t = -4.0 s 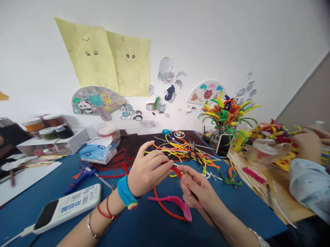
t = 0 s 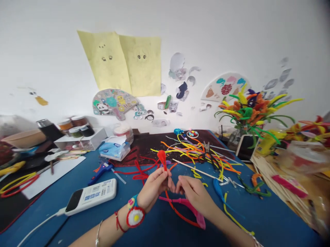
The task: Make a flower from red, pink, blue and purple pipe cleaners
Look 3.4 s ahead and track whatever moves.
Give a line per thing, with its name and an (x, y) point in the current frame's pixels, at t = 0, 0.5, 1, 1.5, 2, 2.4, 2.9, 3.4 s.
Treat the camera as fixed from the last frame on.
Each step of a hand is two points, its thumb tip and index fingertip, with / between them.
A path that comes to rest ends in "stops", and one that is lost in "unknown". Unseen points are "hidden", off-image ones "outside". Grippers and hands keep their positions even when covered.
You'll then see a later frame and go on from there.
red pipe cleaner flower on wire stem: (162, 158) (154, 170) (151, 191) (152, 184) (146, 189) (148, 188) (149, 198) (153, 203)
blue hot glue gun: (102, 170) (102, 170) (102, 170) (75, 152) (56, 139) (74, 142) (89, 163) (94, 171)
left hand: (168, 172)/(171, 178) (152, 190)/(159, 195) (140, 215)/(142, 230) (140, 209)/(143, 222) (134, 213)/(134, 224) (139, 207)/(135, 221) (132, 224)/(135, 237) (141, 228)/(139, 241)
right hand: (180, 177)/(177, 193) (147, 176)/(146, 180) (93, 183)/(88, 180) (67, 168)/(69, 168) (47, 153)/(48, 152) (67, 153)/(66, 152) (81, 181)/(77, 181) (98, 183)/(84, 183)

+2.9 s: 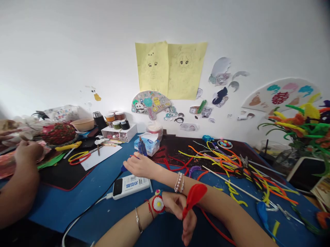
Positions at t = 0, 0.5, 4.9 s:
red pipe cleaner flower on wire stem: (194, 196) (198, 202) (168, 221)
blue hot glue gun: (140, 151) (141, 159) outside
left hand: (182, 215)/(181, 228) (190, 222)/(183, 234) outside
right hand: (130, 165)/(126, 164) (139, 170)/(130, 167) outside

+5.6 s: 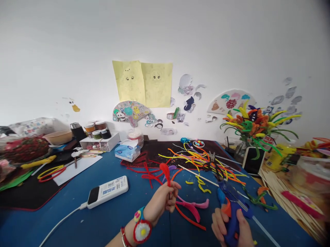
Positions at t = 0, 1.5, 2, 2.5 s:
red pipe cleaner flower on wire stem: (166, 172) (190, 182) (188, 181) (187, 184)
blue hot glue gun: (231, 202) hidden (216, 202) (214, 200)
left hand: (175, 189)/(178, 186) (185, 190)/(184, 189) (187, 193)/(183, 197) (187, 198)/(185, 202)

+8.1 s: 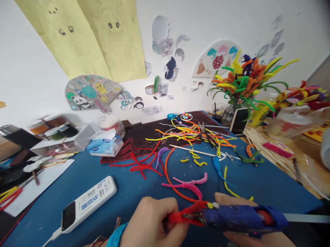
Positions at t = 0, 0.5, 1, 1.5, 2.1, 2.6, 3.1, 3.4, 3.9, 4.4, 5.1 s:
red pipe cleaner flower on wire stem: (188, 214) (187, 213) (188, 214) (194, 207) (196, 198) (204, 197) (203, 197) (203, 199) (203, 199) (199, 194) (192, 183)
blue hot glue gun: (240, 219) (240, 216) (241, 215) (270, 205) (227, 188) (235, 187) (235, 186) (235, 187) (235, 187) (219, 177) (208, 171)
left hand: (176, 221)/(168, 233) (177, 226)/(182, 224) (177, 215)/(181, 221) (174, 210)/(180, 216) (176, 201)/(183, 203) (181, 207)/(190, 208) (179, 207)/(189, 212) (178, 208)/(187, 219) (176, 209)/(183, 220) (173, 202)/(182, 211) (177, 189)/(179, 196)
right hand: (219, 229)/(217, 224) (222, 229)/(214, 217) (225, 230)/(222, 221) (256, 216)/(253, 217) (204, 206)/(209, 200) (205, 202)/(217, 199) (206, 200)/(217, 197) (206, 201)/(214, 196) (207, 203)/(217, 199) (206, 207)/(209, 193) (198, 189)/(201, 181)

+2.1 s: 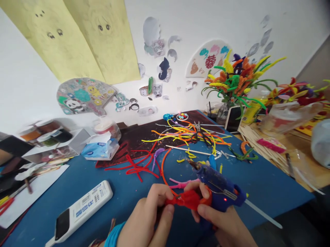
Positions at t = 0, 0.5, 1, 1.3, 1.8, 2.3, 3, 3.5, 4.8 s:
red pipe cleaner flower on wire stem: (189, 200) (196, 198) (195, 198) (195, 200) (196, 200) (192, 195) (187, 184) stops
blue hot glue gun: (219, 187) (226, 187) (226, 185) (226, 186) (227, 187) (211, 177) (202, 171) stops
left hand: (168, 203)/(175, 205) (173, 210)/(182, 210) (172, 210)/(181, 214) (171, 210)/(180, 221) (169, 212)/(176, 223) (166, 204)/(175, 213) (172, 191)/(174, 198) stops
right hand: (197, 207)/(202, 200) (198, 203)/(209, 199) (199, 201)/(209, 197) (198, 202)/(207, 196) (200, 204)/(209, 199) (199, 208)/(202, 193) (192, 190)/(195, 181) (189, 187)/(194, 181) (190, 187)/(195, 181)

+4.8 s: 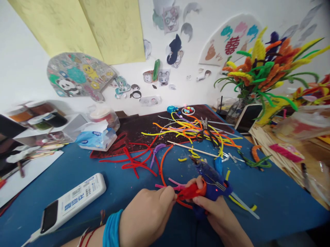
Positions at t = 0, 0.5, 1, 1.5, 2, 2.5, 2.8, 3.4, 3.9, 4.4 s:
red pipe cleaner flower on wire stem: (190, 192) (190, 192) (191, 194) (193, 194) (193, 195) (191, 197) (188, 199) (180, 206) (178, 211) (179, 216)
blue hot glue gun: (212, 180) (212, 180) (212, 180) (212, 179) (211, 178) (210, 180) (212, 180) (210, 182) (204, 180) (201, 180)
left hand: (173, 200)/(173, 207) (172, 201)/(174, 207) (173, 204)/(175, 213) (174, 202)/(177, 214) (176, 202)/(174, 213) (175, 203)/(178, 199) (169, 200)/(171, 197) (167, 211)/(167, 206) (166, 213)/(166, 211) (168, 215)/(166, 213)
right hand: (194, 197)/(200, 189) (195, 199)/(199, 190) (195, 199)/(199, 189) (196, 198)/(199, 189) (198, 204)/(199, 192) (195, 207)/(196, 194) (202, 196)/(202, 192) (215, 181)/(197, 186) (206, 175)/(198, 183) (206, 180)/(210, 195)

